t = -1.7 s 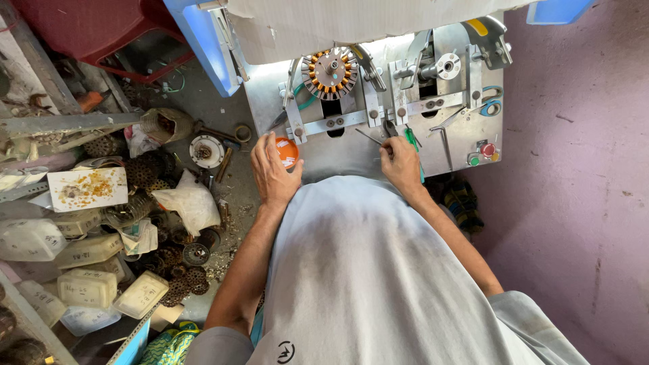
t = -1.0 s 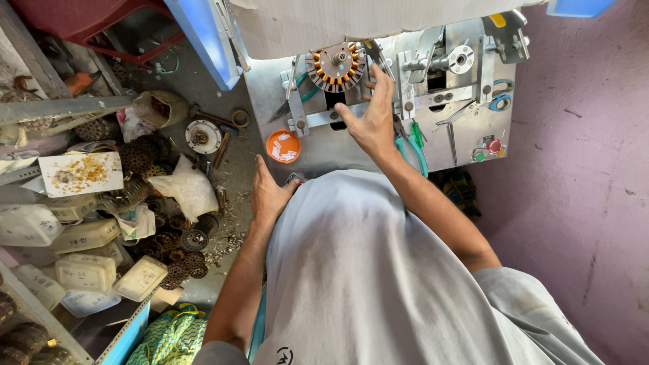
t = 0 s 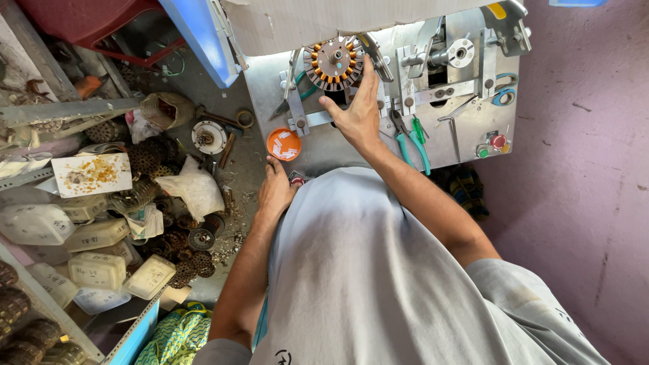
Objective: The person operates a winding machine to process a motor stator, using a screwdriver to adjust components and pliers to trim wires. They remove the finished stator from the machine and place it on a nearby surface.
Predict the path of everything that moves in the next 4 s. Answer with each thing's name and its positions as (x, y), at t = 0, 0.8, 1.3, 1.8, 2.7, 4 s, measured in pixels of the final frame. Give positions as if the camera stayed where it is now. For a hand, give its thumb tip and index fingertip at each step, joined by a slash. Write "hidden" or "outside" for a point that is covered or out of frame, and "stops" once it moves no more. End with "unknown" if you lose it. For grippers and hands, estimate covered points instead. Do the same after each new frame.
copper-wound motor stator: (334, 63) (334, 63) (334, 63) (333, 62) (335, 63) (341, 87)
right hand: (322, 100)/(369, 56) (322, 97)/(368, 53) (322, 96)/(368, 54) (322, 95)/(368, 54) (322, 100)/(369, 60) (332, 115)/(372, 66)

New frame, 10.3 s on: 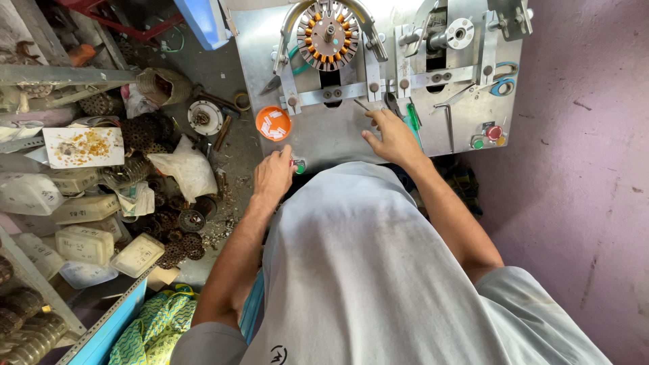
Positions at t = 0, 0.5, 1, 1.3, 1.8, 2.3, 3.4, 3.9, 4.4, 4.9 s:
thin metal rod tool: (365, 107) (365, 107) (365, 107) (365, 107) (365, 107) (365, 107) (363, 96) (364, 95) stops
left hand: (297, 169)/(288, 158) (303, 167)/(285, 154) (290, 163)/(277, 160) (290, 157)/(271, 164) (291, 157)/(273, 163) (317, 110)/(302, 93) (345, 53)/(307, 1) stops
right hand: (364, 134)/(368, 115) (361, 142)/(364, 123) (363, 125)/(367, 106) (363, 122)/(368, 104) (361, 117)/(365, 102) stops

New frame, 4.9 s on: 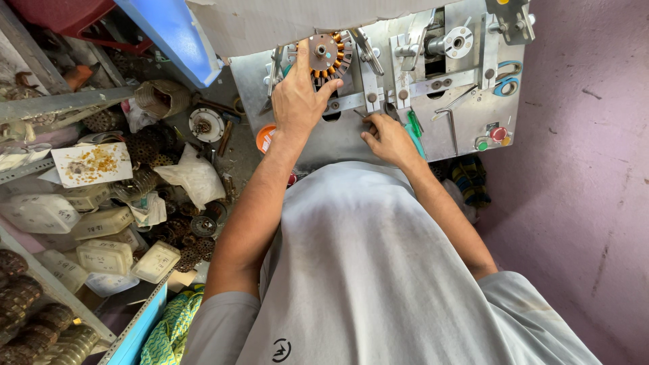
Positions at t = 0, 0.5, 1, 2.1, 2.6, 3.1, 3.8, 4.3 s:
orange bowl of white pieces: (268, 140) (268, 140) (268, 140) (267, 142) (267, 138) (277, 146) (373, 141) (455, 111)
thin metal rod tool: (365, 117) (366, 117) (367, 116) (367, 142) (364, 144) (373, 136) stops
teal-handled pliers: (404, 125) (404, 125) (404, 124) (408, 118) (410, 121) (415, 116) stops
copper-wound motor stator: (320, 55) (321, 54) (321, 53) (308, 48) stops
left hand: (343, 85)/(301, 36) (343, 84)/(301, 38) (344, 85)/(301, 34) (283, 162)/(245, 140) (279, 157)/(250, 131) (284, 166)/(265, 136) (341, 175)/(338, 136) (300, 167)/(290, 143)
right hand: (364, 136)/(366, 123) (363, 136)/(366, 124) (366, 135)/(372, 117) (381, 138)/(384, 136) (378, 147)/(379, 142) (362, 162)/(361, 155) (382, 161)/(382, 158) (451, 132)/(456, 128)

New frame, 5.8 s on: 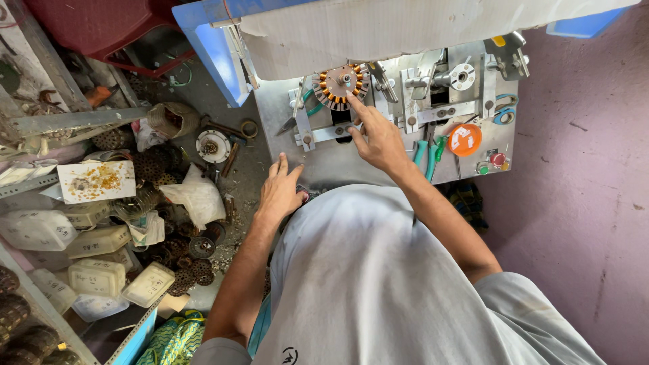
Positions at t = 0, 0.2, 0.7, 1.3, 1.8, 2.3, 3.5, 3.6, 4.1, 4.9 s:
right hand: (351, 131)/(350, 94) (350, 131)/(348, 92) (351, 133)/(345, 96) (353, 136)/(347, 96) (342, 106)/(341, 98) (342, 101)/(341, 95) (321, 98)/(326, 94) (321, 97)/(325, 97) (311, 102)/(312, 80) (336, 117)/(358, 86)

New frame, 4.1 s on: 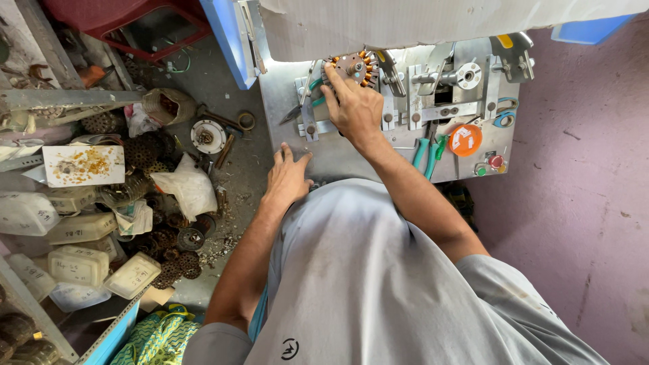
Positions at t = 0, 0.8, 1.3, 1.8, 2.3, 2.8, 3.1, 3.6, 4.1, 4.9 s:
copper-wound motor stator: (350, 72) (350, 72) (350, 72) (353, 72) (352, 76) (353, 82) (353, 85) (351, 82) (351, 73) (351, 62)
left hand: (312, 187)/(310, 154) (297, 187)/(304, 157) (291, 187)/(301, 162) (300, 187)/(301, 161) (304, 185)/(301, 159) stops
right hand: (323, 88)/(327, 64) (347, 104)/(373, 73) (337, 107)/(374, 72) (335, 108)/(375, 71) (332, 109)/(374, 71) (331, 111)/(371, 74) (331, 112)/(369, 74) (329, 108)/(359, 73) (328, 100)/(361, 66) (329, 84)/(362, 50)

